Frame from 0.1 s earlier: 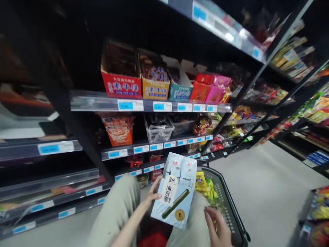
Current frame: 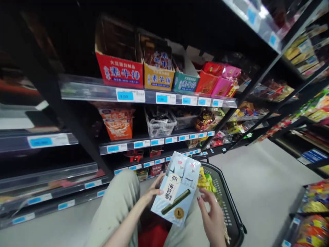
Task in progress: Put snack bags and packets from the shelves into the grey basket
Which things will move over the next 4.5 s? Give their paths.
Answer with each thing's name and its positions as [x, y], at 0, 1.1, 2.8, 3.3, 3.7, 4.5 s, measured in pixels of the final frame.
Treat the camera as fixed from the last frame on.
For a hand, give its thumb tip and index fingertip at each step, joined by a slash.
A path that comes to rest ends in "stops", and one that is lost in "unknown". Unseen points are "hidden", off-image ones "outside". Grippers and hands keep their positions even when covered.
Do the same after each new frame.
light blue seaweed roll box: [176, 191] [171, 194] [168, 185] hidden hidden [172, 181]
pale blue seaweed roll packet: [191, 172] [186, 173] [236, 180] [199, 209] [196, 207] hidden
left hand: [161, 193]/[167, 174] [156, 194]/[167, 174] [154, 187]/[159, 172] unknown
right hand: [201, 198]/[200, 191] [190, 177]/[195, 163] [242, 180]/[242, 178] [200, 202]/[201, 204] [198, 210]/[199, 212] [183, 171]/[185, 171]

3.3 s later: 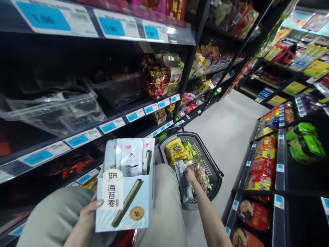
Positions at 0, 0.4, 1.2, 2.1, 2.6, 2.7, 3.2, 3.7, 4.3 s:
light blue seaweed roll box: hidden hidden [117, 189] [123, 189] [124, 184] [124, 186] [129, 183] [122, 188] [118, 193]
pale blue seaweed roll packet: hidden hidden [136, 157] [209, 94] [193, 180] [192, 182] [188, 176] stops
pale blue seaweed roll packet: hidden hidden hidden hidden [135, 160] [135, 160] [135, 160] [135, 160] [131, 166]
right hand: [183, 172]/[184, 172] [182, 179]/[184, 180] [133, 166]/[137, 164] [208, 106]/[214, 109] [196, 172]/[194, 172] [194, 173]/[191, 173] [190, 168]/[190, 168] [157, 162]/[157, 155] [125, 180]/[131, 176]

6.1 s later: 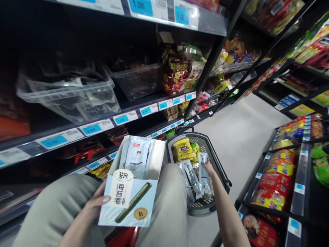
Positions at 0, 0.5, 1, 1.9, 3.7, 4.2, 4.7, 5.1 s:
pale blue seaweed roll packet: [205, 174] [198, 152] [199, 153] [203, 180] hidden hidden hidden hidden
right hand: [201, 161]/[202, 162] [197, 160]/[201, 157] [196, 165]/[202, 164] [209, 184]/[204, 179] [184, 178]/[183, 170] [179, 170]/[179, 164] [181, 164]/[179, 163] [155, 170]/[157, 164]

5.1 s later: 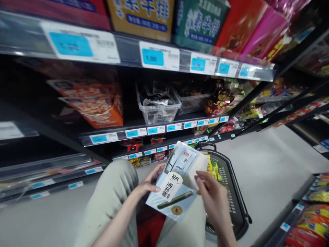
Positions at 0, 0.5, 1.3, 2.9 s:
light blue seaweed roll box: [176, 183] [165, 184] [161, 179] [169, 174]
pale blue seaweed roll packet: [184, 161] [175, 160] [273, 178] hidden
left hand: [156, 191]/[167, 165] [146, 200]/[158, 164] [144, 186]/[152, 160] [153, 181]/[161, 160]
right hand: [199, 177]/[197, 173] [172, 168]/[180, 169] [284, 182]/[289, 176] unknown

